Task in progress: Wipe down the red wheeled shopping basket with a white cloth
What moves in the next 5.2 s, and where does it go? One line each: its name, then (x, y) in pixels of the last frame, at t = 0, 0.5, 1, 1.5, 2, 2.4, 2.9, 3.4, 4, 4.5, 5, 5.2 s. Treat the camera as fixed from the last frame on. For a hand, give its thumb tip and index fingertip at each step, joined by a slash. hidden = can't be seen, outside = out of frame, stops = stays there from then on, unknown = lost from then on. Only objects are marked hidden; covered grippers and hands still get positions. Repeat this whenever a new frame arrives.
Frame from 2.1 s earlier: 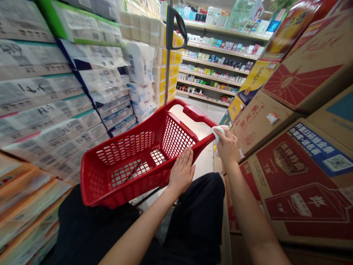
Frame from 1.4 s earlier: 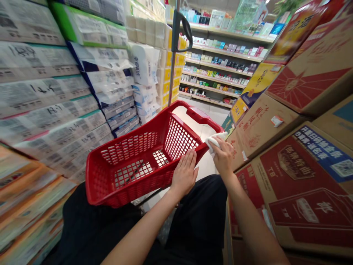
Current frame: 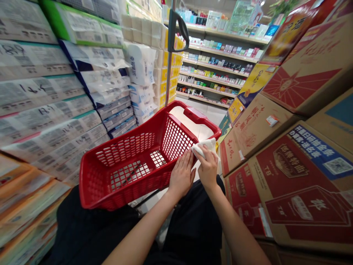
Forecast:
white cloth: (205, 148) (221, 135) (206, 145) (215, 140) (219, 136) (206, 146) (221, 135) (203, 147) (215, 141) (219, 136) (204, 149) (216, 139)
right hand: (204, 160)/(193, 149) (222, 141)/(214, 132) (207, 155)/(196, 147) (214, 151)/(205, 140) (219, 144)/(210, 137) (204, 157)/(195, 146) (223, 141)/(215, 133) (203, 159)/(191, 151) (214, 153)/(205, 140) (221, 144)/(211, 136) (202, 162)/(191, 152) (216, 148)/(207, 140)

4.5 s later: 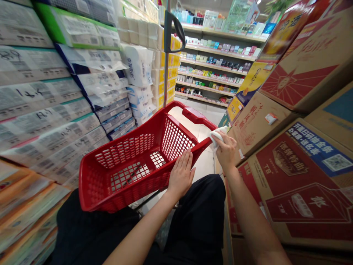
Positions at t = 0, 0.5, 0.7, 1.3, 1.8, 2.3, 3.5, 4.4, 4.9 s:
white cloth: (218, 135) (202, 149) (214, 138) (202, 148) (219, 136) (218, 135) (212, 139) (207, 143) (220, 132)
right hand: (219, 144)/(210, 136) (201, 161)/(190, 152) (215, 147)/(205, 139) (201, 159)/(190, 151) (217, 145)/(209, 136) (219, 144)/(209, 136) (211, 150)/(201, 140) (205, 155)/(194, 144) (222, 141)/(212, 134)

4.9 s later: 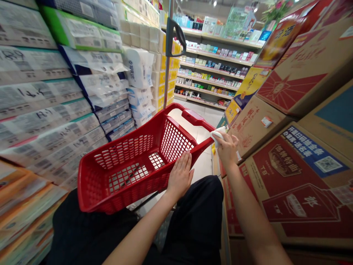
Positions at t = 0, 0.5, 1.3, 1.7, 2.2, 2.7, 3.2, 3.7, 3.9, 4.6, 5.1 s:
white cloth: (218, 134) (201, 148) (201, 148) (217, 135) (201, 148) (212, 143) (216, 137) (201, 148) (214, 139) (206, 144) (204, 149)
right hand: (221, 143)/(211, 136) (199, 160)/(188, 152) (198, 161)/(188, 152) (219, 144)/(210, 135) (202, 159)/(191, 152) (211, 155)/(202, 142) (216, 147)/(206, 139) (200, 159)/(189, 152) (216, 148)/(205, 141) (208, 153)/(196, 146) (200, 158)/(190, 149)

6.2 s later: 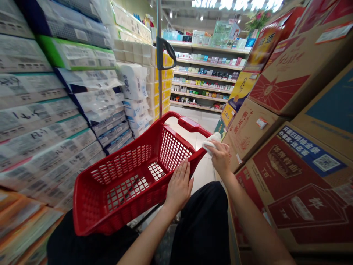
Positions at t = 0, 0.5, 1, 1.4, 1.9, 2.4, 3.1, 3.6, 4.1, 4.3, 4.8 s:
red wheeled shopping basket: (142, 173) (143, 174) (143, 173) (144, 173) (146, 173) (154, 163) (170, 145) (181, 135) (182, 141) (175, 147) (169, 145)
white cloth: (211, 142) (200, 157) (214, 139) (201, 153) (213, 137) (217, 133) (219, 134) (197, 141) (176, 152) (167, 159) (162, 159)
left hand: (192, 179)/(189, 163) (192, 180)/(190, 163) (192, 179)/(191, 162) (193, 179)/(190, 162) (192, 180)/(190, 163) (197, 172)/(197, 156) (187, 157)/(193, 143) (170, 146)/(172, 134) unknown
right hand: (214, 151)/(203, 146) (197, 166)/(186, 158) (216, 146)/(206, 139) (201, 160)/(190, 156) (217, 142)/(208, 143) (221, 138)/(213, 139) (220, 137)/(215, 136) (194, 146)/(187, 141) (173, 159)/(162, 153) (162, 168)/(150, 163) (159, 167)/(145, 162)

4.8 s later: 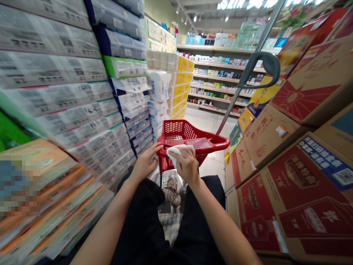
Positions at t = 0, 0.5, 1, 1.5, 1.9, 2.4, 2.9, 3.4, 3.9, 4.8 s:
red wheeled shopping basket: (186, 142) (187, 140) (181, 139) (178, 140) stops
white cloth: (180, 152) (181, 149) (196, 149) (176, 154) (188, 155) (189, 151) (178, 156) (183, 156) (193, 150) (176, 158)
left hand: (155, 160)/(164, 146) (158, 154)/(164, 142) (157, 162)/(164, 148) (155, 162)/(160, 146) (154, 162)/(159, 146) (154, 159)/(158, 147) (156, 162)/(162, 149) (160, 169)/(161, 153) stops
right hand: (178, 158)/(167, 153) (179, 154)/(169, 149) (194, 156)/(186, 150) (168, 163)/(160, 155) (179, 158)/(172, 149) (187, 159)/(179, 150) (169, 163)/(161, 154) (173, 161)/(166, 151) (189, 159)/(181, 150) (164, 164)/(157, 155)

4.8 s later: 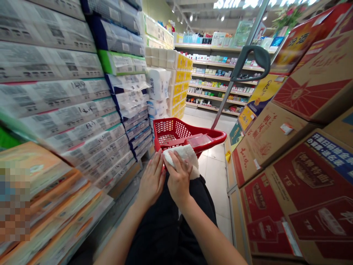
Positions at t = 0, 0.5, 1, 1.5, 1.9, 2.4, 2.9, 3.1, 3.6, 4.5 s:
white cloth: (181, 160) (194, 152) (193, 151) (181, 159) (196, 151) (193, 151) (182, 159) (190, 152) (181, 159) (194, 157)
right hand: (169, 166)/(162, 156) (190, 162)/(180, 152) (190, 161)/(180, 153) (171, 167)/(163, 160) (192, 161)/(183, 151) (192, 160)/(182, 153) (169, 165)/(160, 156) (188, 162)/(177, 154) (169, 164)/(162, 153) (184, 162)/(176, 150)

